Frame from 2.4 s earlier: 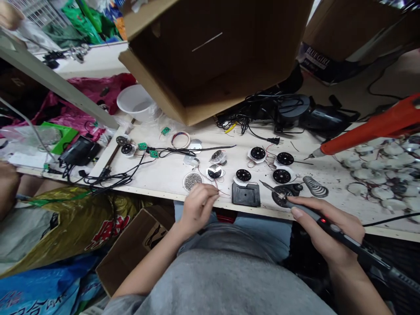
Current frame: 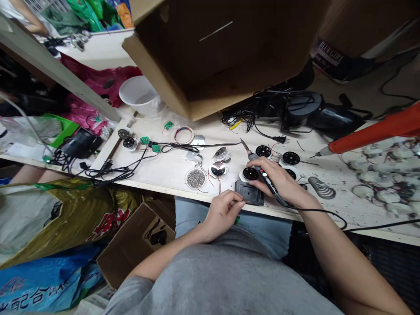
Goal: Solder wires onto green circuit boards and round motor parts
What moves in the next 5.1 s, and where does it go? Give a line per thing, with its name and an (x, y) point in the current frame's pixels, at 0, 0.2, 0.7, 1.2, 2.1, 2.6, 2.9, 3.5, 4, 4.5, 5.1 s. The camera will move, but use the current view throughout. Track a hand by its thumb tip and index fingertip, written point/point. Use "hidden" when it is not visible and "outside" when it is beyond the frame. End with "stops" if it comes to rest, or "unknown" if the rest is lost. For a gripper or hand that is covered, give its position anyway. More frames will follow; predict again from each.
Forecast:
black soldering iron: (264, 175) (266, 176) (271, 179) (325, 219) (309, 206) (320, 211) (292, 190) (273, 182) (279, 184) (319, 213) (309, 210)
left hand: (245, 201)/(243, 206) (243, 197)/(244, 201) (244, 184)/(240, 190) (247, 186)/(246, 192) (246, 186)/(245, 192) (251, 186)/(249, 192) (255, 187)/(254, 191) (250, 187)/(250, 191) (249, 185)/(249, 191) stops
right hand: (251, 178)/(247, 168) (252, 177)/(248, 168) (256, 178)/(252, 168) (294, 204)/(289, 194) (282, 193)/(278, 190) (293, 197)/(288, 191) (275, 182)/(276, 171) (258, 174)/(260, 162) (265, 177)/(266, 166) (292, 198)/(287, 195) (281, 194)/(279, 192)

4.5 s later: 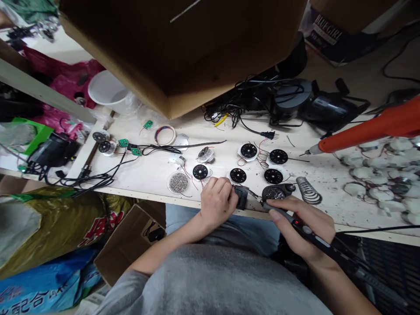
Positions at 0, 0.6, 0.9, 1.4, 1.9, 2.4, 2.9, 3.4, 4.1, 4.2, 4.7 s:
black soldering iron: (299, 225) (289, 221) (287, 221) (285, 223) (298, 232) (305, 236) (302, 234) (304, 234) (298, 232) (295, 229) (286, 221)
left hand: (230, 188)/(231, 195) (230, 188)/(232, 195) (231, 187)/(232, 195) (231, 187)/(232, 195) (231, 187)/(232, 195) (232, 188)/(234, 189) (229, 187)/(233, 188) (231, 189)/(230, 184) (230, 188)/(231, 193) stops
right hand: (272, 207)/(267, 203) (262, 202)/(258, 200) (261, 202)/(258, 200) (261, 203)/(256, 202) (271, 210)/(265, 208) (276, 213)/(272, 209) (274, 212)/(268, 208) (276, 212)/(270, 207) (270, 211)/(266, 208) (269, 211)/(264, 207) (262, 203)/(257, 202)

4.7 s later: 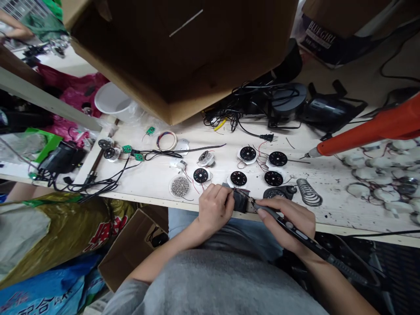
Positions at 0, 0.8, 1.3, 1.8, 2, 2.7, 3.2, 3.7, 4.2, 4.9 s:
black soldering iron: (285, 223) (293, 231) (302, 241) (266, 212) (253, 202) (263, 224) (264, 225) (280, 226) (260, 230) (235, 207)
small green circuit board: hidden hidden hidden (222, 213) (223, 213) (233, 197) (230, 203) stops
black power cord with plug: (172, 153) (172, 153) (172, 153) (172, 153) (172, 153) (172, 153) (172, 153) (165, 153) (126, 170) (165, 188)
left hand: (229, 192)/(231, 197) (230, 192)/(231, 197) (227, 196)/(226, 195) (228, 220)/(215, 209) (227, 216)/(222, 208) (242, 204)/(228, 195) (227, 188)/(220, 183) (214, 134)/(211, 135) (162, 181)/(163, 186) (206, 210)/(206, 204)
right hand: (261, 206)/(257, 204) (267, 211)/(260, 210) (273, 219)/(267, 211) (245, 197)/(238, 184) (242, 191)/(233, 181) (249, 208)/(243, 200) (250, 208)/(242, 200) (261, 212)/(260, 202) (238, 209)/(233, 202) (210, 198)/(216, 188)

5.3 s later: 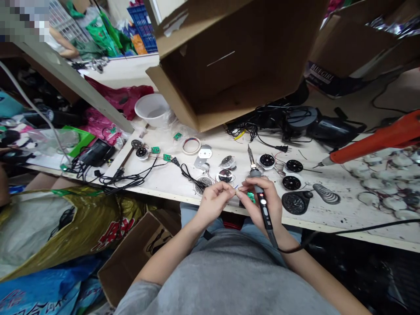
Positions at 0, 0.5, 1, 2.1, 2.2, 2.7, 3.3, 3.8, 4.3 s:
black soldering iron: (261, 195) (264, 197) (264, 192) (347, 242) (366, 259) (352, 264) (327, 257) (328, 255) (341, 262)
black power cord with plug: (196, 181) (196, 182) (196, 183) (193, 185) (193, 190) (191, 189) (191, 189) (192, 189) (188, 189)
left hand: (240, 188)/(232, 195) (239, 190)/(233, 197) (239, 194)/(234, 201) (235, 193)/(232, 200) (247, 203)/(243, 211) (252, 201)/(243, 205) (249, 200)/(241, 204) (250, 202)/(242, 204) (244, 204)/(242, 207)
right hand: (239, 191)/(245, 181) (243, 190)/(249, 183) (246, 187)/(250, 179) (322, 229)/(314, 208) (334, 243)/(322, 222) (321, 235)/(319, 225) (309, 233)/(304, 224) (310, 233)/(304, 223) (310, 239)/(307, 227)

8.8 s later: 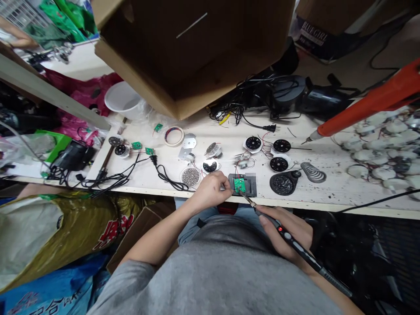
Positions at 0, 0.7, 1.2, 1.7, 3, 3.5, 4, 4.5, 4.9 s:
black soldering iron: (283, 233) (280, 229) (283, 226) (282, 231) (314, 234) (330, 235) (284, 232) (276, 231) (283, 236)
right hand: (262, 216)/(255, 207) (259, 214)/(252, 205) (262, 210)/(256, 204) (261, 213)/(254, 208) (295, 209)/(290, 205) (302, 211)/(301, 202) (261, 215)/(254, 205) (258, 213)/(250, 205) (263, 215)/(256, 208)

